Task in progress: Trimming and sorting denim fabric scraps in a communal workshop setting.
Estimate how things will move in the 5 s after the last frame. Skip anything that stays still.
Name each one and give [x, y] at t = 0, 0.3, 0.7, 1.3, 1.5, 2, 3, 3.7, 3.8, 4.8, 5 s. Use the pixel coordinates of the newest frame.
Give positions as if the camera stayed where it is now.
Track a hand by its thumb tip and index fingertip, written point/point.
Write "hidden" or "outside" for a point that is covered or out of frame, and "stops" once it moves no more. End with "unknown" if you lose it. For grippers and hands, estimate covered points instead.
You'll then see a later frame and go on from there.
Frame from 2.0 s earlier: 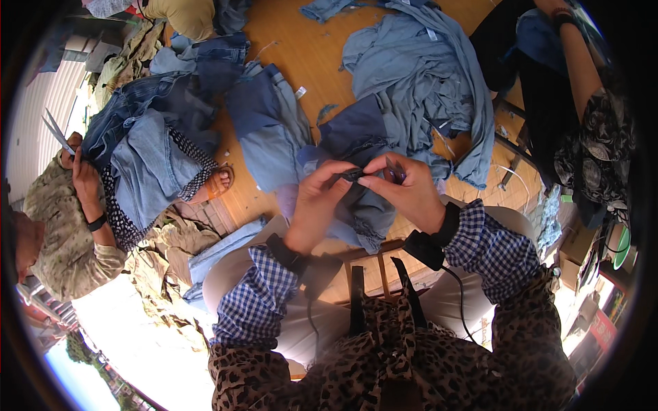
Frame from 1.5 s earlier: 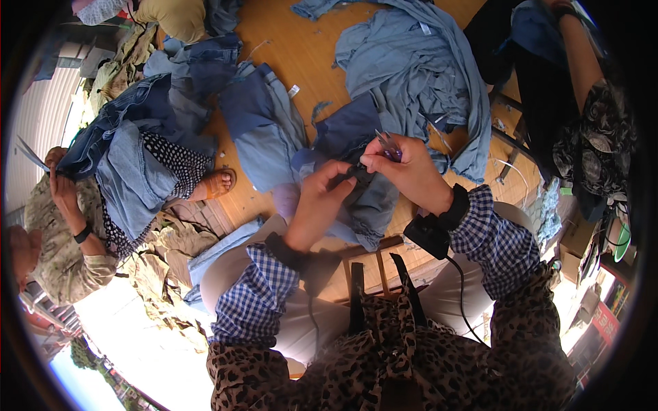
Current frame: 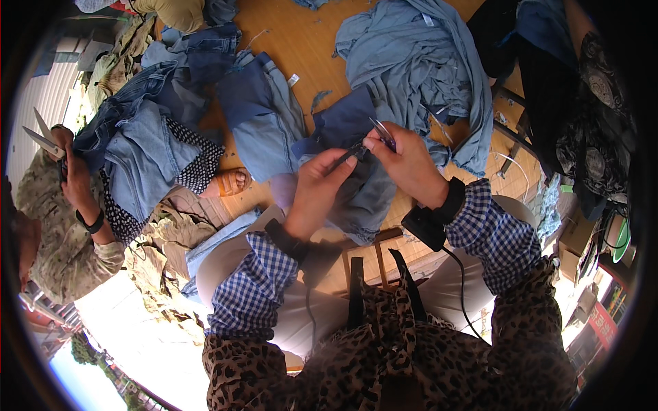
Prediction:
purple-handled thread snips: [383, 135] [387, 133] [382, 140] [388, 134] [382, 133] hidden hidden [393, 162] [393, 164] stops
dark and light blue denim garment: [350, 162] [350, 162] [345, 163] [352, 164] [348, 163] [344, 160] [337, 155] [356, 160] [356, 159] [356, 165] [355, 166]
left hand: [352, 160]/[357, 158] [353, 160]/[358, 156] [351, 161]/[357, 160] [355, 162]/[358, 160] [356, 163]/[360, 156] [332, 171]/[330, 174] [346, 148]/[351, 150] [341, 152]/[354, 163] [356, 161]/[361, 167] [346, 176]/[349, 173] [342, 174]/[340, 176]
right hand: [370, 142]/[373, 140] [368, 139]/[371, 142] [362, 154]/[368, 152] [368, 148]/[368, 155] [360, 146]/[361, 151] [401, 147]/[391, 124] [370, 154]/[364, 149] [373, 180]/[375, 181] [372, 182]/[374, 184] [376, 181]/[380, 180] [376, 181]/[379, 180]

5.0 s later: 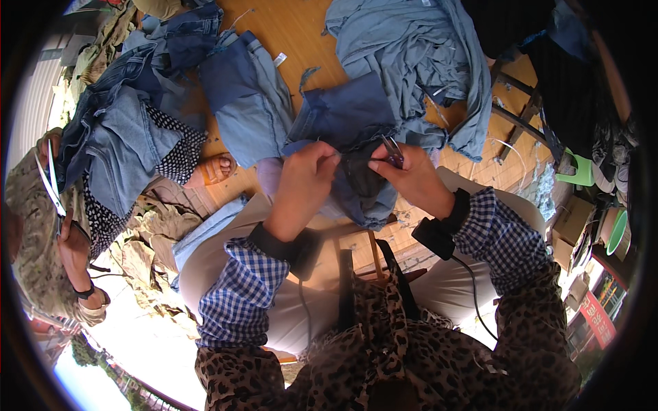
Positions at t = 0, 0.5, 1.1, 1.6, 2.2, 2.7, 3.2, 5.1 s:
purple-handled thread snips: [393, 152] [386, 151] [378, 190] [373, 182] [370, 180] [381, 168] [437, 132] hidden
left hand: [335, 158]/[333, 160] [345, 155]/[349, 163] [338, 159]/[342, 163] [339, 160]/[341, 162] [343, 159]/[345, 165] [339, 157]/[345, 161] [348, 184]/[346, 187] [398, 240]/[397, 235]
right hand: [374, 165]/[377, 165] [375, 150]/[381, 145] [371, 167]/[363, 199] [368, 157]/[355, 187] [366, 159]/[356, 187] [379, 145]/[371, 173] [433, 94]/[417, 110] unknown

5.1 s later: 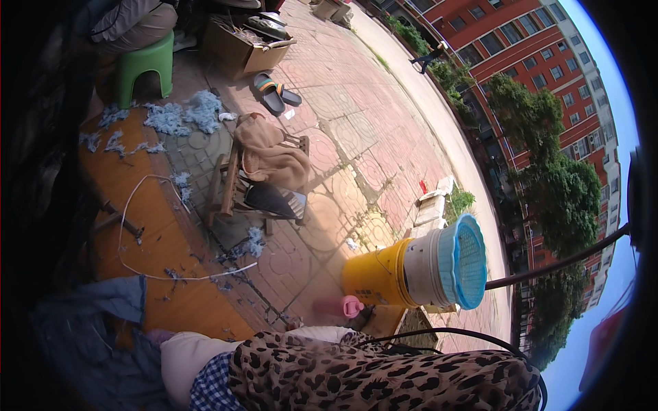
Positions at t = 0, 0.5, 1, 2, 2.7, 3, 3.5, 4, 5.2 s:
left hand: [251, 327]/[246, 326] [286, 295]/[280, 292] [318, 261]/[309, 256] outside outside outside outside outside outside

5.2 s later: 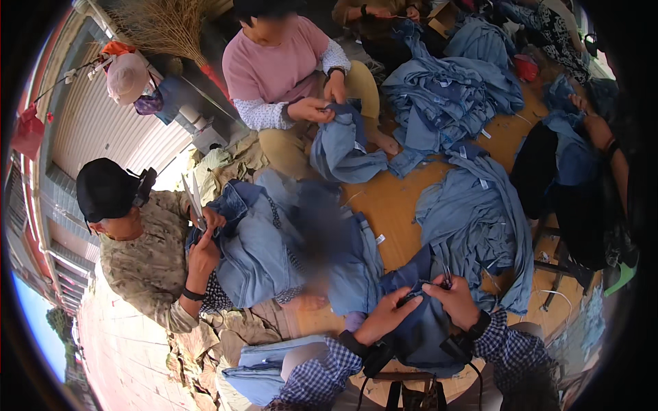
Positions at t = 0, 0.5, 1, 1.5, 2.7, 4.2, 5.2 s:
purple-handled thread snips: [446, 278] [440, 278] [450, 263] [440, 285] [435, 278] [424, 293] [429, 294]
left hand: [418, 296]/[420, 298] [407, 289]/[412, 286] [411, 288]/[415, 287] [406, 284]/[411, 282] [401, 280]/[410, 284] [399, 290]/[402, 291] [400, 290]/[403, 292]
right hand: [425, 286]/[431, 289] [417, 295]/[418, 288] [433, 268]/[430, 273] [423, 286]/[422, 288] [425, 283]/[421, 286] [422, 300]/[431, 294] [428, 298]/[433, 294]

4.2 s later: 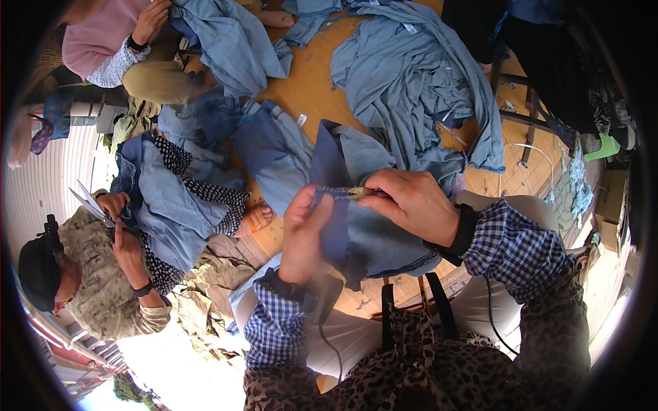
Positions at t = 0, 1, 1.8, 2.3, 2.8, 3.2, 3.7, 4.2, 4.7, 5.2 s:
purple-handled thread snips: [366, 192] [373, 190] [372, 192] [391, 166] [384, 175] [372, 217] [352, 248] [387, 157] [366, 167] [385, 154]
dark and light blue denim garment: [362, 208] [365, 207] [366, 209] [365, 207] [363, 208] [363, 190] [354, 176] [355, 193] [352, 186] [378, 187]
left hand: [328, 196]/[333, 197] [327, 199]/[334, 199] [337, 205]/[346, 196] [328, 200]/[335, 194] [315, 195]/[318, 190] [345, 198]/[343, 186] [323, 190]/[323, 173] [359, 188]/[350, 177] [370, 194]/[359, 191] [364, 187]/[347, 182]
right hand: [366, 203]/[376, 190] [374, 197]/[379, 189] [379, 195]/[389, 191] [379, 174]/[386, 179] [369, 201]/[374, 187] [372, 217]/[368, 203] [364, 236]/[350, 217] [375, 174]/[372, 165] [370, 172]/[363, 160] [377, 170]/[371, 156]

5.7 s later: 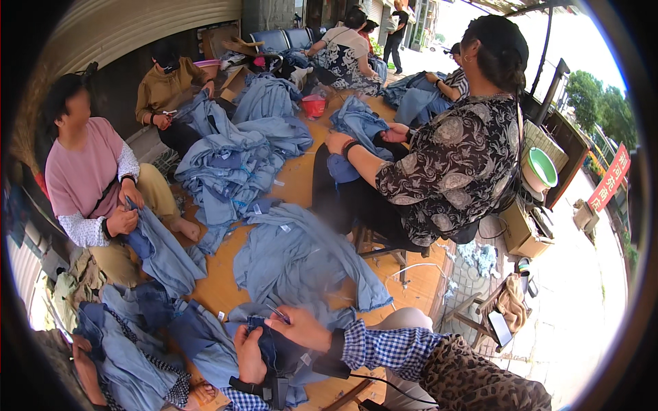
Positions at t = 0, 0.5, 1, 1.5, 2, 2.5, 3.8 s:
purple-handled thread snips: [281, 315] [288, 312] [274, 323] [276, 327] [277, 329] [282, 326] [282, 327]
dark and light blue denim garment: [280, 347] [290, 338] [285, 338] [286, 336] stops
left hand: [259, 328]/[257, 329] [272, 324]/[272, 329] [260, 333]/[265, 335] stops
right hand: [271, 321]/[275, 319] [277, 319]/[281, 321] [264, 324]/[267, 332] [265, 325]/[269, 331] [268, 327]/[271, 333] [272, 328]/[274, 335] [270, 331]/[276, 337]

